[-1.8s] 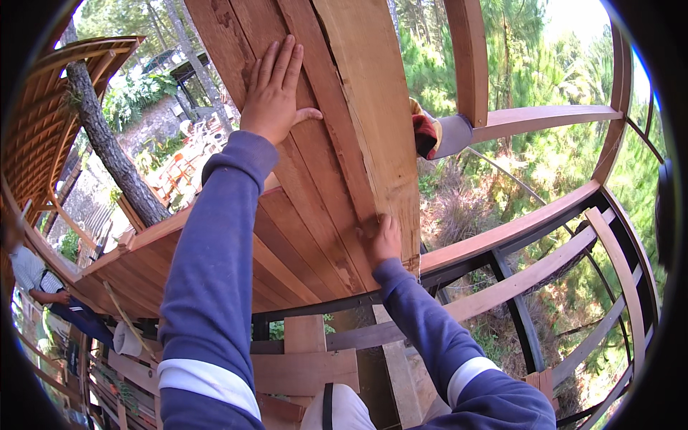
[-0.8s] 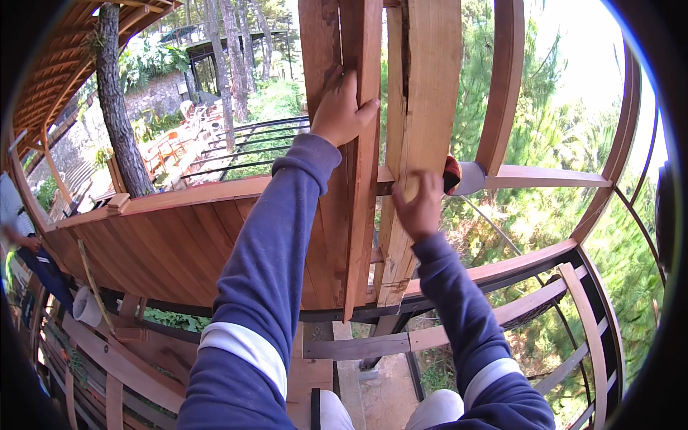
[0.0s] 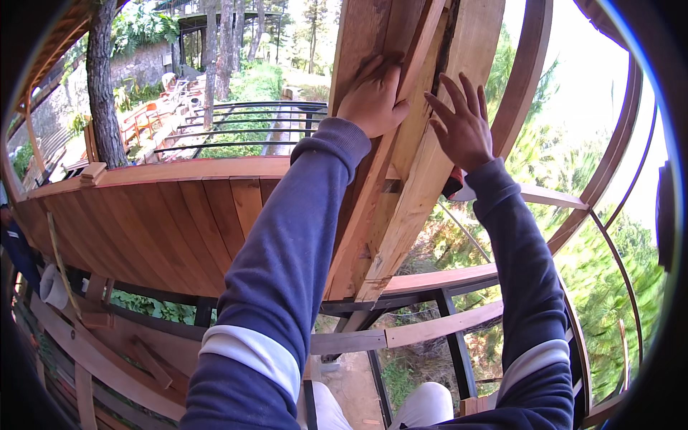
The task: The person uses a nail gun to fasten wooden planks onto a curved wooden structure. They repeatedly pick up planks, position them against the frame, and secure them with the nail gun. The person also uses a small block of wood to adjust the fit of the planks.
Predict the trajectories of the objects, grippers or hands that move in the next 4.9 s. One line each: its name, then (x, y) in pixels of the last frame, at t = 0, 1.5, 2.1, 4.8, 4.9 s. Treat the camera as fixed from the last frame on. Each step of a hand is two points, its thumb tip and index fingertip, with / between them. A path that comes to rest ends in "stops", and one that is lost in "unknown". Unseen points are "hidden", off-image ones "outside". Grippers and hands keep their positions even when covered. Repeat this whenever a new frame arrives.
narrow reddish-brown wooden plank: (398, 107) (395, 118) (272, 172) hidden hidden
left hand: (409, 99)/(396, 70) (408, 99)/(398, 70) (284, 108)/(293, 100) unknown
right hand: (437, 121)/(438, 91) (429, 126)/(464, 80) (427, 122)/(460, 80) unknown

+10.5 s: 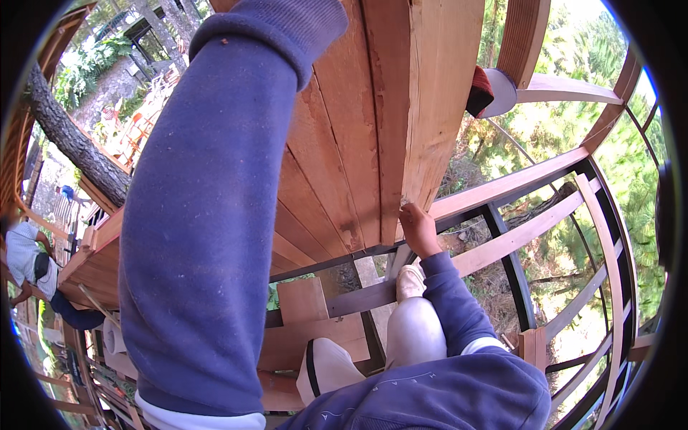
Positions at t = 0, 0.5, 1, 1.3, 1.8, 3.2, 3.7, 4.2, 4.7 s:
narrow reddish-brown wooden plank: (391, 54) (335, 50) (352, 47) outside outside outside outside outside outside
right hand: (404, 213)/(406, 211) (397, 219)/(400, 219) (393, 221)/(395, 219) (391, 224)/(400, 218) (389, 216)/(396, 214) (388, 220)/(395, 219) (397, 215)/(399, 213) (329, 202)/(375, 193) (320, 122)/(353, 113)

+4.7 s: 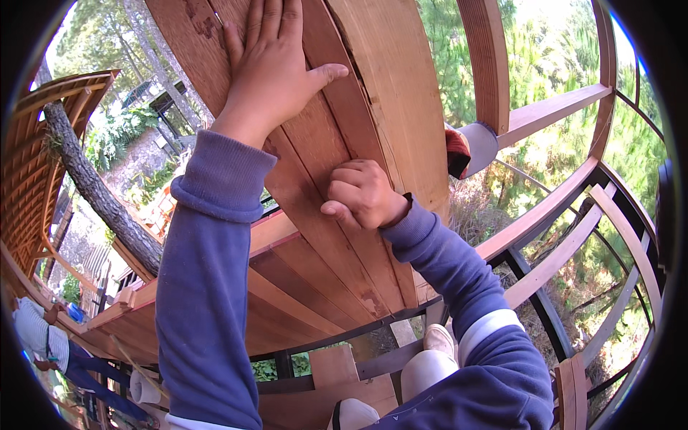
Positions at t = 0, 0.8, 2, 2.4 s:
narrow reddish-brown wooden plank: (344, 97) (341, 81) (359, 100) (303, 18)
right hand: (320, 215)/(346, 204) (371, 135)/(382, 126) (421, 45)/(399, 48) (437, 68)/(400, 81)

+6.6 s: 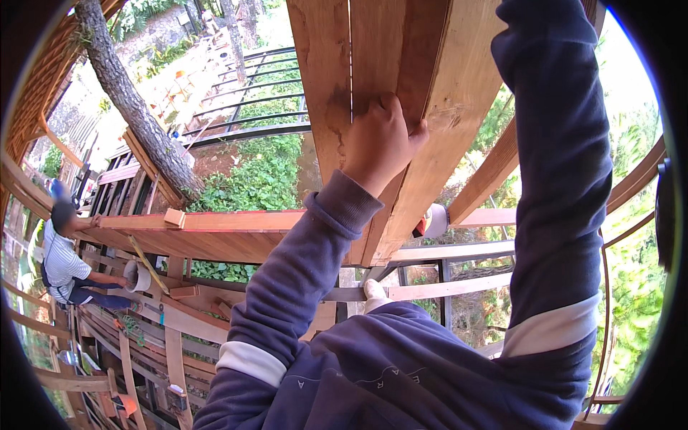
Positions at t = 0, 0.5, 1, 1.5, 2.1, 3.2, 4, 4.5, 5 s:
narrow reddish-brown wooden plank: (411, 107) (426, 127) (168, 246) outside (140, 395) (139, 406) (145, 410) (130, 419) outside
left hand: (425, 125)/(393, 115) (448, 144)/(407, 123) (189, 253)/(184, 241) unknown

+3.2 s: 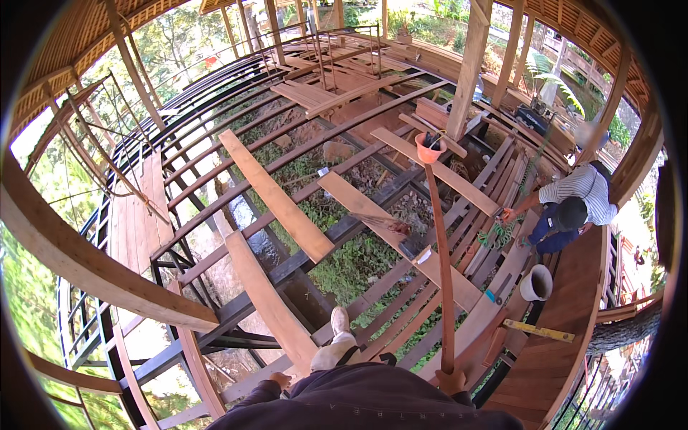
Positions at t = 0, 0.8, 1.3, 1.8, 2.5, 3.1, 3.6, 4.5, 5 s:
narrow reddish-brown wooden plank: (443, 253) (425, 220) (417, 171) (404, 145) (412, 118) (409, 91) (415, 91) (418, 68) (422, 67)
left hand: (290, 384)/(288, 383) (312, 211)/(313, 215) (296, 241)/(293, 242) (287, 172)/(287, 172) (330, 136)/(330, 139) (326, 119)/(324, 120) (358, 84)/(358, 85) (359, 54)/(358, 56) (371, 54)/(370, 55)
right hand: (438, 372)/(446, 371) (429, 288)/(436, 294) (420, 227)/(427, 233) (400, 186)/(407, 193) (414, 141)/(421, 147) (407, 107)/(412, 113) (415, 106)/(419, 110) (408, 76)/(411, 79) (414, 70)/(416, 74)

